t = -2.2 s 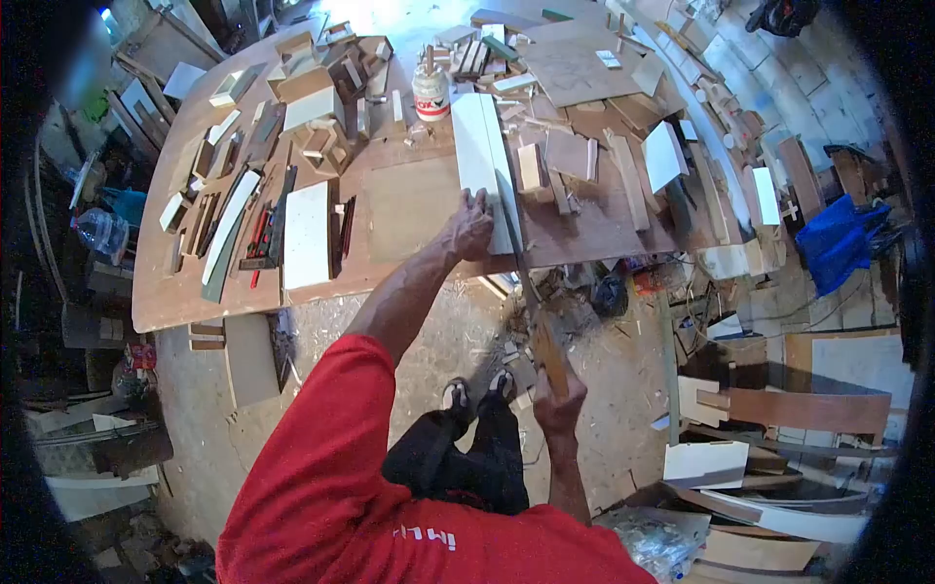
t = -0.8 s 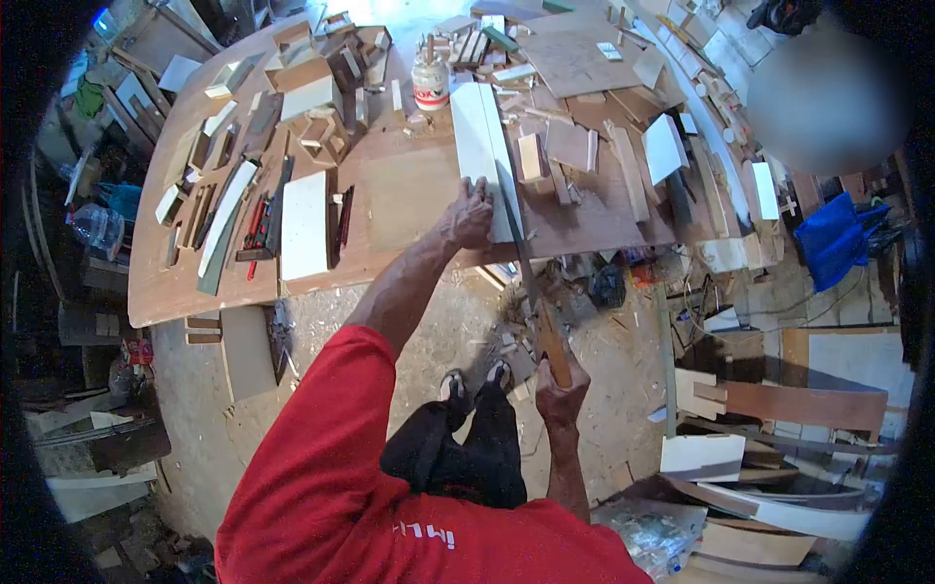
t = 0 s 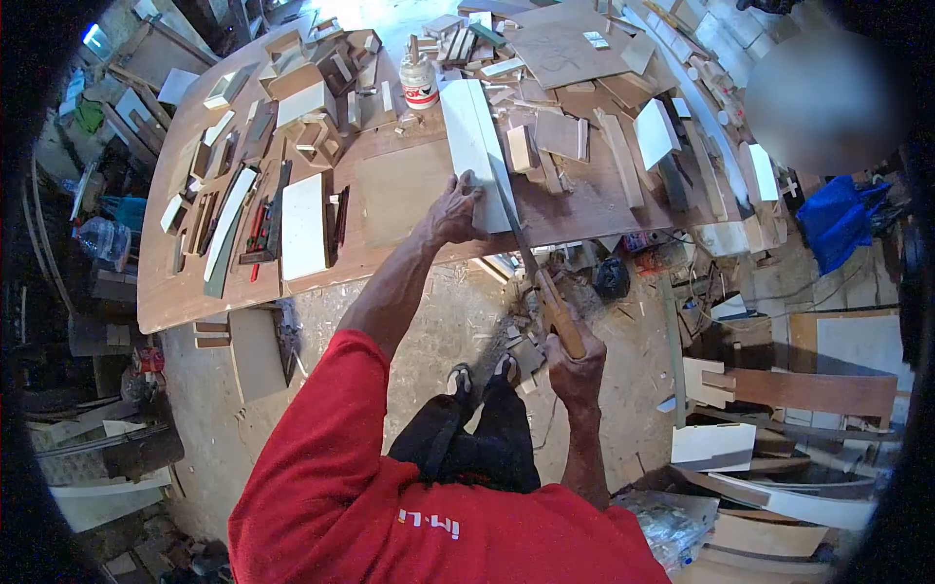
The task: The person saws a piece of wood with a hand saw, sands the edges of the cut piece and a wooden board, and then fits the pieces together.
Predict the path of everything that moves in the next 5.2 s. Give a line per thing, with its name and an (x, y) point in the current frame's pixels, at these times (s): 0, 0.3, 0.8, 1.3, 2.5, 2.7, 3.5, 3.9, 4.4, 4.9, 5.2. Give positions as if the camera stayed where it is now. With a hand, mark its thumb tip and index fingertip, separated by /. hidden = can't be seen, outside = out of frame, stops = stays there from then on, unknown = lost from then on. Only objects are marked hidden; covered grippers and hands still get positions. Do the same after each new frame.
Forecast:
hand saw with wooden handle: (538, 277) (535, 281) (544, 273) (556, 255) (534, 270) (536, 269) (521, 291) stops
right hand: (555, 339)/(561, 306) (551, 344)/(558, 318) (564, 324)/(569, 297) (572, 301)/(576, 272) (540, 324)/(549, 295) (542, 326)/(551, 298) (527, 342)/(531, 337) (524, 349)/(530, 343) (526, 352)/(532, 330) stops

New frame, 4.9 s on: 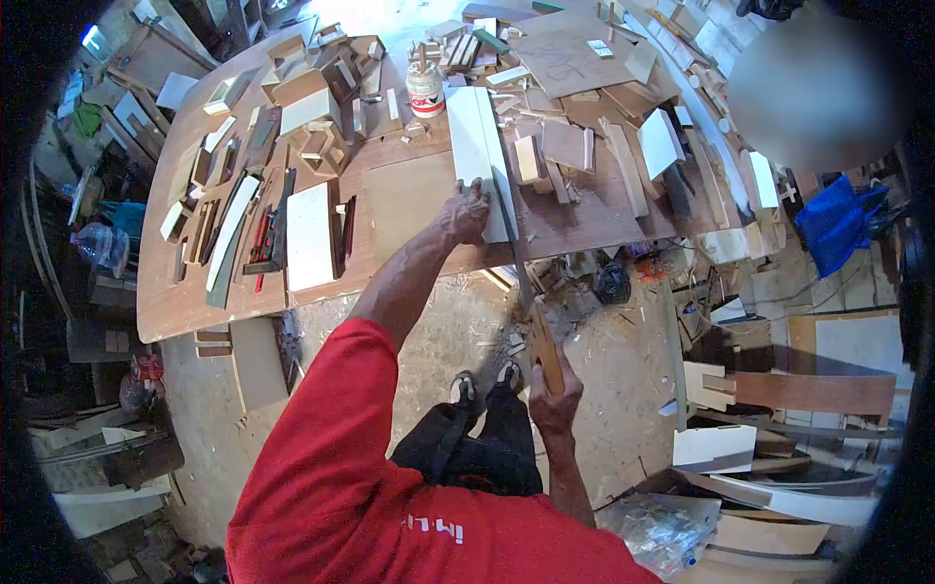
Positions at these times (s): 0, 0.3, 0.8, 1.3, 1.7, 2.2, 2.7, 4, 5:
right hand: (539, 367)/(549, 343) (538, 369)/(548, 342) (551, 363)/(556, 346) (542, 378)/(549, 357) (546, 373)/(553, 351) (546, 377)/(550, 357) (539, 360)/(546, 340) (541, 385)/(545, 368) (537, 358)/(541, 334)

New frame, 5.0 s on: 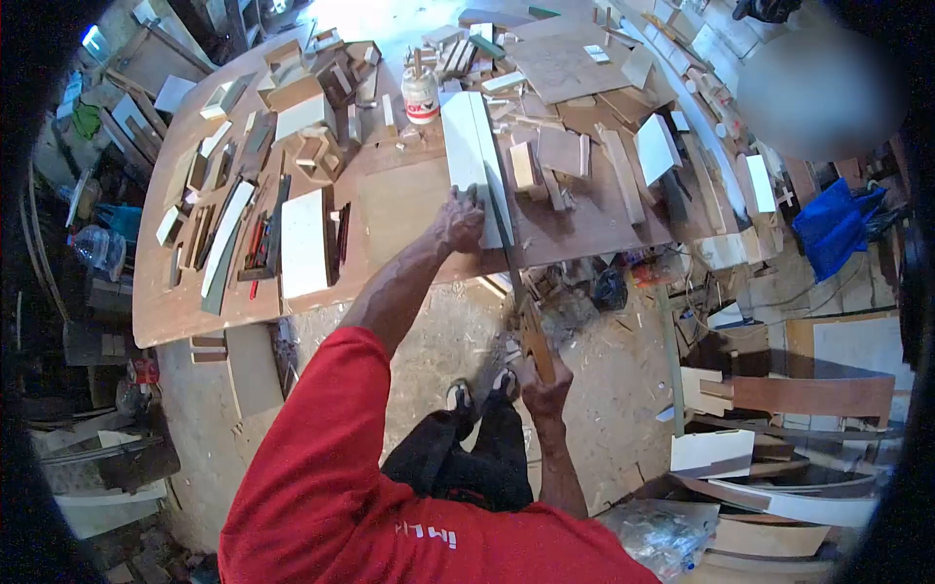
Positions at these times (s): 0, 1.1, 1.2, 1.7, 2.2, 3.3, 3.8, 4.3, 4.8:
hand saw with wooden handle: (523, 304) (525, 313) (522, 303) (526, 321) (526, 328) (530, 319) (526, 305) (526, 305) (543, 267)
left hand: (471, 245)/(482, 199) (474, 245)/(475, 198) (475, 241)/(474, 195) (473, 249)/(480, 201) (474, 246)/(477, 198) (476, 254)/(480, 198) (472, 251)/(478, 201) (474, 253)/(480, 199) (475, 214)/(450, 176)
right hand: (532, 366)/(536, 343) (535, 370)/(542, 348) (533, 367)/(536, 347) (535, 382)/(540, 362) (534, 380)/(548, 355) (542, 382)/(544, 363) (540, 367)/(543, 340) (536, 362)/(540, 344) (561, 324)/(566, 300)

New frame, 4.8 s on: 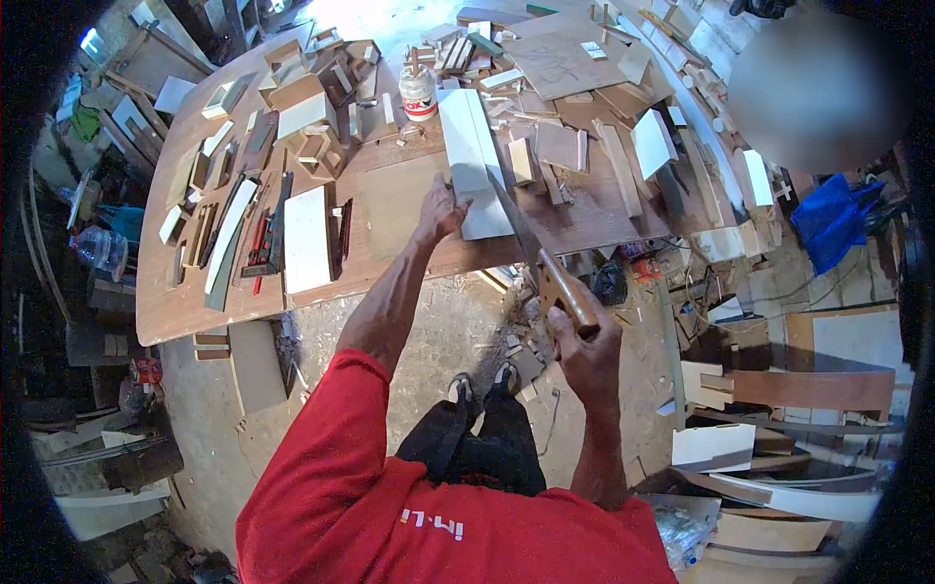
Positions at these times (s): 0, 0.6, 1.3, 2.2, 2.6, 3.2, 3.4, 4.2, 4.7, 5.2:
hand saw with wooden handle: (541, 257) (550, 271) (554, 284) (530, 286) (528, 287) (523, 296) (524, 297) (520, 292) (526, 312) (525, 305)
left hand: (474, 208)/(450, 172) (480, 199)/(485, 188) (475, 200)/(485, 191) (474, 205)/(449, 179) (473, 207)/(455, 177) (473, 196)/(469, 171) stops
right hand: (559, 312)/(563, 290) (577, 336)/(581, 305) (571, 345)/(577, 318) (542, 345)/(549, 316) (539, 339)/(549, 310) (528, 344)/(540, 323) (528, 344)/(540, 326) (522, 343)/(540, 320) (535, 362)/(546, 344) (537, 348)/(542, 340)

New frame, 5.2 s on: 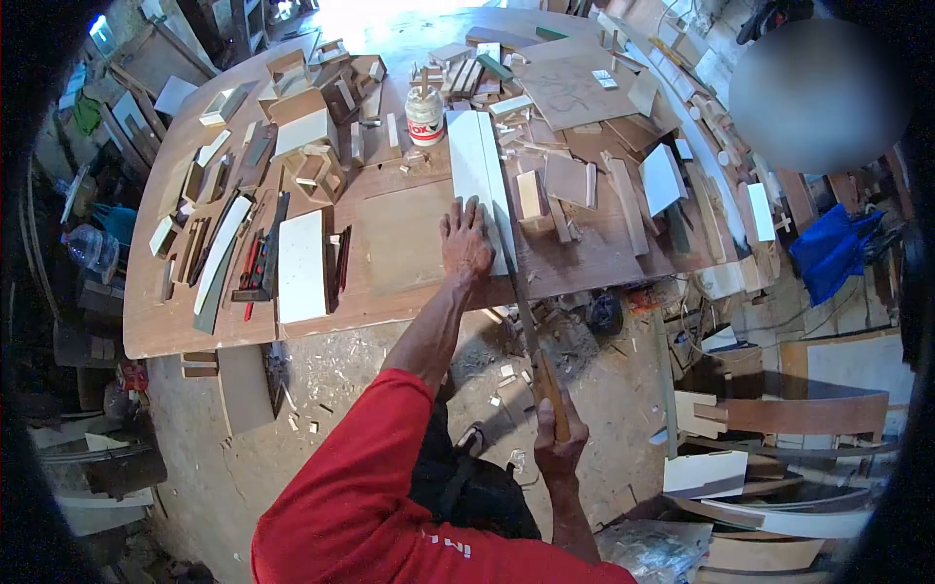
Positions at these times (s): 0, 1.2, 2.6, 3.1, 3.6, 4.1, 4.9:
hand saw with wooden handle: (535, 353) (531, 340) (532, 337) (538, 342) (535, 354) (529, 327) (536, 349)
right hand: (547, 399)/(550, 389) (542, 387)/(544, 375) (541, 383)/(543, 367) (549, 394)/(550, 380) (545, 401)/(551, 385) (546, 376)/(543, 372) (552, 397)/(551, 384)

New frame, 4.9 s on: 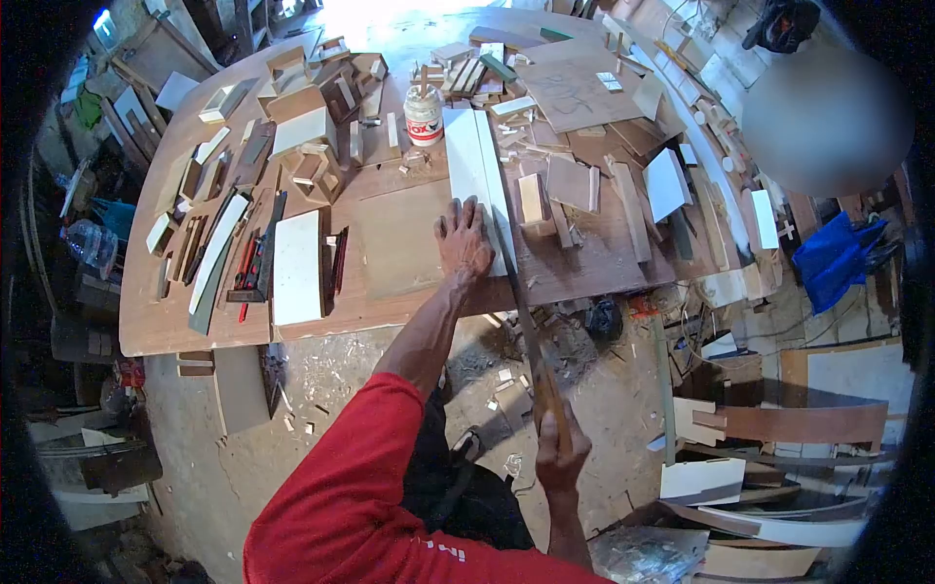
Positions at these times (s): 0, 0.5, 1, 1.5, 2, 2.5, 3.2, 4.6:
hand saw with wooden handle: (535, 359) (527, 342) (538, 365) (535, 345) (537, 339) (544, 334) (541, 338) (539, 341)
right hand: (550, 409)/(550, 394) (536, 399)/(541, 387) (555, 418)/(554, 403) (548, 388)/(548, 378) (552, 388)/(555, 371) stops

